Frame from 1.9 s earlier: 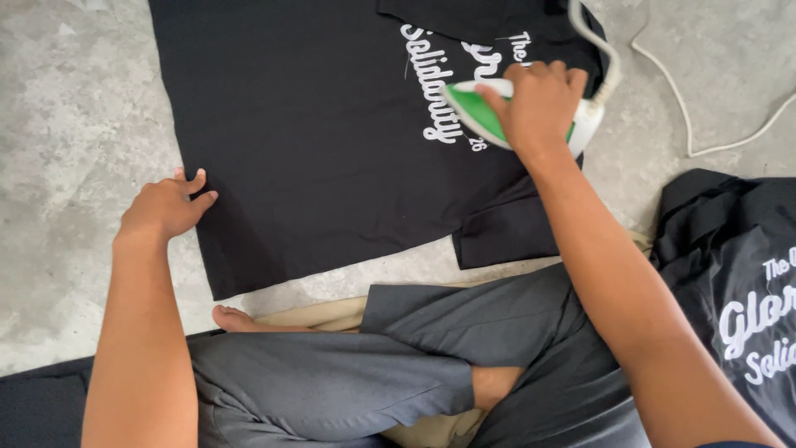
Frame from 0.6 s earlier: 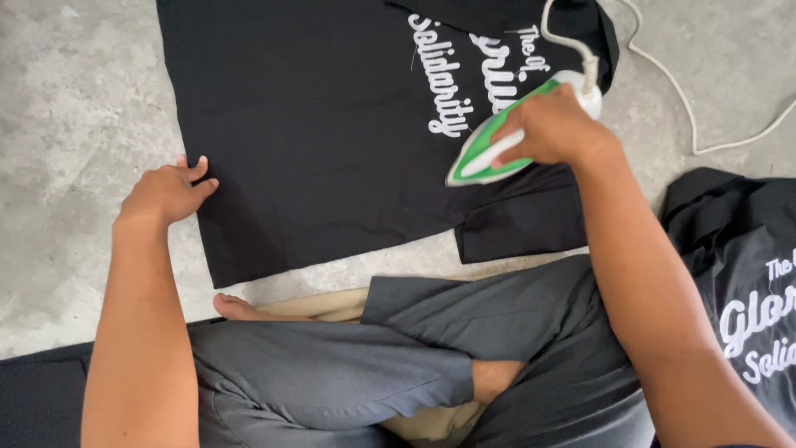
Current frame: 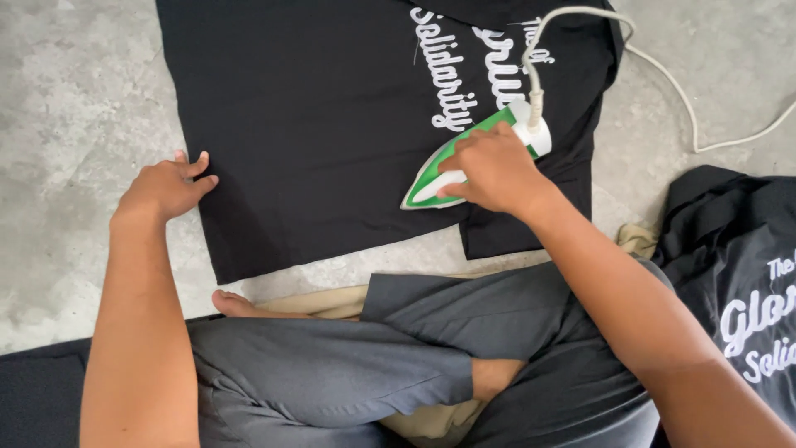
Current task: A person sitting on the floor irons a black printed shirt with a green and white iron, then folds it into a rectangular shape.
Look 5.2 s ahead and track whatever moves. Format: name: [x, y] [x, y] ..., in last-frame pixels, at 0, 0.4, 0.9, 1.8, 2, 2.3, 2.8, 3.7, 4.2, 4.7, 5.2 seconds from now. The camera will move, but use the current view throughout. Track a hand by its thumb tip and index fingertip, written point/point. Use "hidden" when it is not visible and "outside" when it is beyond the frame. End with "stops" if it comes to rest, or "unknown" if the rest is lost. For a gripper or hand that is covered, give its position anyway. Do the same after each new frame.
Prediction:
green and white iron: [479, 157] [472, 159] [462, 165] [468, 158] [474, 157] [510, 133] [544, 135] [555, 109] [551, 105] [537, 105] [532, 101]
left hand: [208, 185]/[203, 163] [212, 182]/[202, 164] [208, 183]/[199, 164] [209, 184]/[202, 165] [206, 183]/[201, 165] [203, 187]/[202, 166] [210, 187]/[205, 167] [206, 189]/[197, 165] [207, 187]/[197, 167] [237, 175]/[210, 138] [245, 180]/[211, 143]
right hand: [446, 195]/[449, 171] [442, 192]/[441, 174] [429, 195]/[433, 181] [434, 171]/[440, 155] [450, 190]/[450, 178] [484, 175]/[486, 152] [520, 167]/[524, 144] [518, 86]/[543, 72] [517, 81]/[541, 69] [508, 86]/[522, 74] [504, 89]/[518, 64]

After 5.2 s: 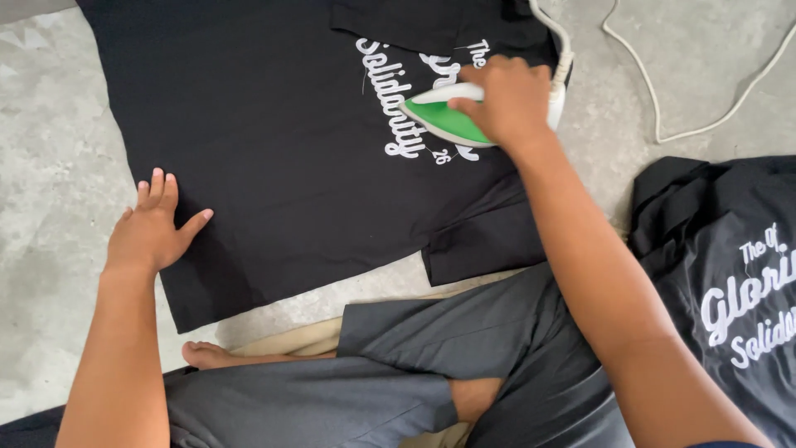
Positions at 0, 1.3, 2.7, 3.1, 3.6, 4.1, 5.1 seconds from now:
green and white iron: [484, 113] [459, 123] [459, 135] [434, 141] [410, 146] [363, 151] [367, 171]
left hand: [205, 215]/[167, 181] [198, 220]/[161, 178] [191, 222]/[158, 176] [176, 232]/[157, 180] [175, 237]/[151, 186] [176, 229]/[149, 187] [173, 235]/[150, 184]
right hand: [455, 104]/[467, 78] [430, 119]/[441, 97] [432, 139]/[438, 117] [404, 145]/[413, 123] [381, 143]/[392, 123] [333, 143]/[347, 123] [338, 169]/[349, 146]

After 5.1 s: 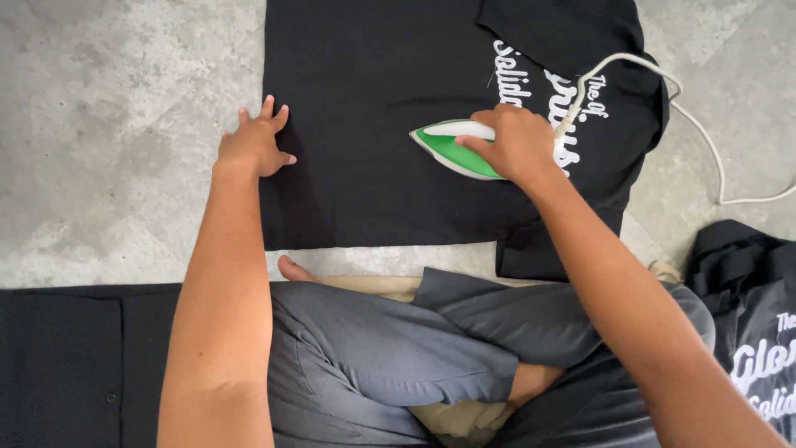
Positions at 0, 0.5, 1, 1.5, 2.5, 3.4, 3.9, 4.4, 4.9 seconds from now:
green and white iron: [485, 148] [494, 171] [504, 183] [484, 183] [474, 198] [464, 194] [466, 192] [464, 190] [455, 191]
left hand: [290, 160]/[283, 111] [290, 160]/[282, 113] [288, 160]/[282, 115] [288, 159]/[281, 112] [278, 200]/[246, 199] [272, 175]/[261, 175] [265, 219]/[257, 217] [259, 221]/[256, 218] [267, 223]/[250, 218]
right hand: [462, 138]/[474, 123] [473, 171]/[482, 154] [480, 187]/[486, 171] [459, 185]/[467, 170] [447, 193]/[461, 174] [440, 193]/[450, 174] [443, 189]/[452, 172] [443, 188]/[451, 170] [432, 191]/[440, 171]

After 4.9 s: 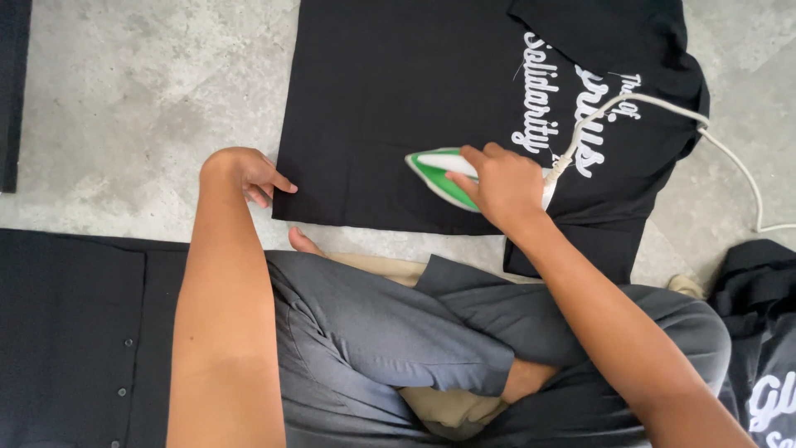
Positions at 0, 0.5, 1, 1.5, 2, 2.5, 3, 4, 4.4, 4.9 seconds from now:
green and white iron: [479, 179] [493, 177] [502, 171] [506, 185] [457, 139] [472, 106] [447, 128] [387, 94] [374, 104] [385, 104]
left hand: [290, 194]/[275, 188] [287, 194]/[274, 188] [285, 196]/[273, 189] [281, 194]/[272, 190] [291, 194]/[285, 177] [293, 188]/[287, 191] [309, 128]/[298, 143] [315, 146]/[299, 141] [310, 158]/[295, 142] [308, 161]/[301, 153]
right hand: [456, 177]/[466, 157] [472, 175]/[478, 155] [479, 163]/[492, 144] [483, 195]/[483, 181] [430, 127]/[439, 110] [449, 88]/[455, 77] [423, 118]/[428, 103] [363, 82]/[364, 64] [353, 100]/[347, 78] [365, 97]/[359, 75]

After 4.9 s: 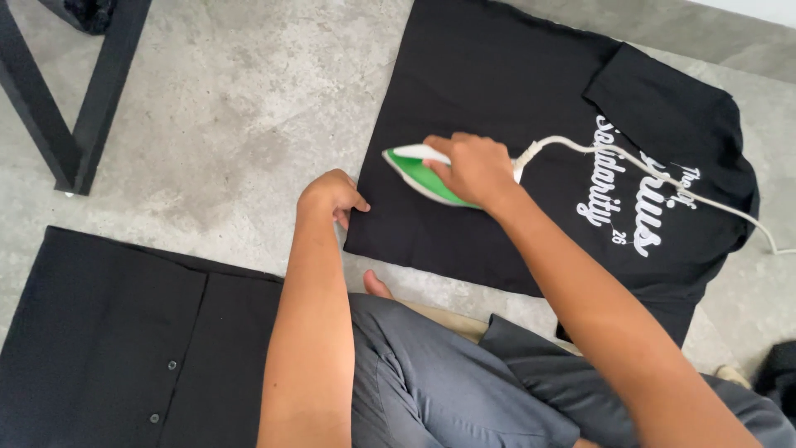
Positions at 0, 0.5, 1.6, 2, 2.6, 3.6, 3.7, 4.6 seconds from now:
green and white iron: [451, 174] [465, 189] [457, 196] [449, 179] [446, 155] [443, 198] [443, 215] [446, 229]
right hand: [435, 166]/[430, 144] [449, 178]/[444, 158] [441, 191]/[435, 170] [432, 169]/[428, 149] [427, 140]/[423, 122] [427, 196]/[418, 177] [431, 214]/[415, 195] [432, 234]/[420, 213]

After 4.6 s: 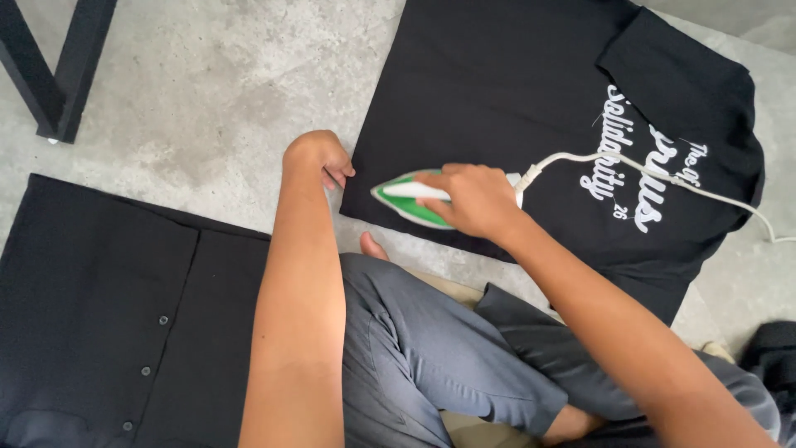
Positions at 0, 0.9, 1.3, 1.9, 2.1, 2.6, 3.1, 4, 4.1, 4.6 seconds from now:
green and white iron: [446, 199] [421, 202] [431, 209] [463, 182] [467, 179] [475, 156] [477, 156] [450, 135] [447, 162] [445, 116]
left hand: [348, 174]/[339, 175] [354, 153]/[335, 142] [353, 155]/[334, 141] [352, 155]/[335, 144] [350, 155]/[335, 144] [345, 154]/[335, 143] [349, 155]/[336, 147] stops
right hand: [432, 203]/[420, 182] [402, 209]/[393, 189] [414, 216]/[403, 198] [446, 173]/[443, 156] [449, 169]/[448, 150] [460, 138]/[458, 121] [459, 139]/[455, 122] [434, 122]/[428, 106] [430, 156]/[420, 137] [424, 94]/[422, 78]

